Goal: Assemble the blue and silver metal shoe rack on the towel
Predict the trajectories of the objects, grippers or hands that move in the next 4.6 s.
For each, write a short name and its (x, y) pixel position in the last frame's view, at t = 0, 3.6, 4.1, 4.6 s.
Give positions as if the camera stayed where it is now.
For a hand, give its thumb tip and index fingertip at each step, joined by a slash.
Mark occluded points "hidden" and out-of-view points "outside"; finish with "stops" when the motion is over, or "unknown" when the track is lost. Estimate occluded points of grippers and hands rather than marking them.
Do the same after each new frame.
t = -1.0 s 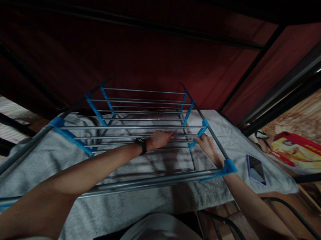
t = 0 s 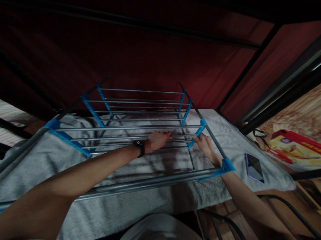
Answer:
blue and silver metal shoe rack: (143, 137) (136, 139) (136, 140) (140, 139)
left hand: (171, 138)/(168, 138) (90, 110)/(84, 95) (68, 123)/(69, 124) unknown
right hand: (193, 136)/(194, 138) (202, 123)/(200, 125) (200, 124)/(200, 124) (199, 123)/(200, 123)

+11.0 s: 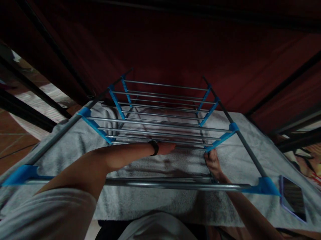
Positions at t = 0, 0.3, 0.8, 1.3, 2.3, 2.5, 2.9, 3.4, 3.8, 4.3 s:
right hand: (206, 154)/(206, 153) (206, 154)/(206, 154) (206, 156)/(207, 151) (223, 177)/(217, 174) (216, 189)/(215, 183) (219, 186)/(217, 180) (222, 185)/(221, 182) (223, 188)/(222, 183) stops

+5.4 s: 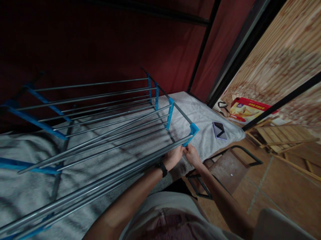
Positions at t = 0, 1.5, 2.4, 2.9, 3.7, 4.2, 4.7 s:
blue and silver metal shoe rack: (115, 135) (129, 142) (119, 139) (118, 137) (116, 142) (113, 140) (112, 140)
left hand: (184, 147)/(182, 145) (169, 162)/(169, 162) (161, 165)/(163, 163) (145, 200)/(154, 189) outside outside outside
right hand: (184, 149)/(184, 149) (182, 151)/(186, 154) (181, 152)/(182, 151) (196, 134)/(195, 128) (119, 131)/(111, 130) (89, 142)/(88, 143) (82, 140)/(81, 140)

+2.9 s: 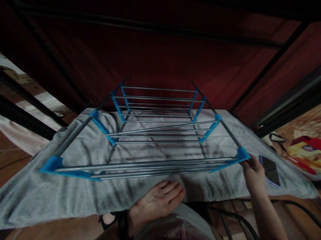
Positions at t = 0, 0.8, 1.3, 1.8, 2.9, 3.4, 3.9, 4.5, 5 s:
silver metal rod: (163, 128) (163, 129) (162, 125) (161, 124) (162, 122) (161, 123) (158, 122) (157, 122) (147, 125)
left hand: (175, 200)/(184, 194) (80, 121)/(81, 122) (101, 116)/(102, 118) (100, 117)/(101, 118) unknown
right hand: (239, 159)/(239, 153) (166, 129)/(160, 126) (143, 130)/(141, 130) (141, 126)/(139, 126) (139, 125)/(138, 123) (139, 125)/(138, 123) (148, 125)/(148, 124) (151, 125)/(152, 125) (142, 129)/(143, 128)

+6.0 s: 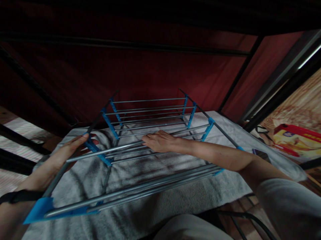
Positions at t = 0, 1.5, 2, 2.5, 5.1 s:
silver metal rod: (148, 141) (163, 132) stops
right hand: (145, 145)/(145, 142) (147, 139)/(149, 139) stops

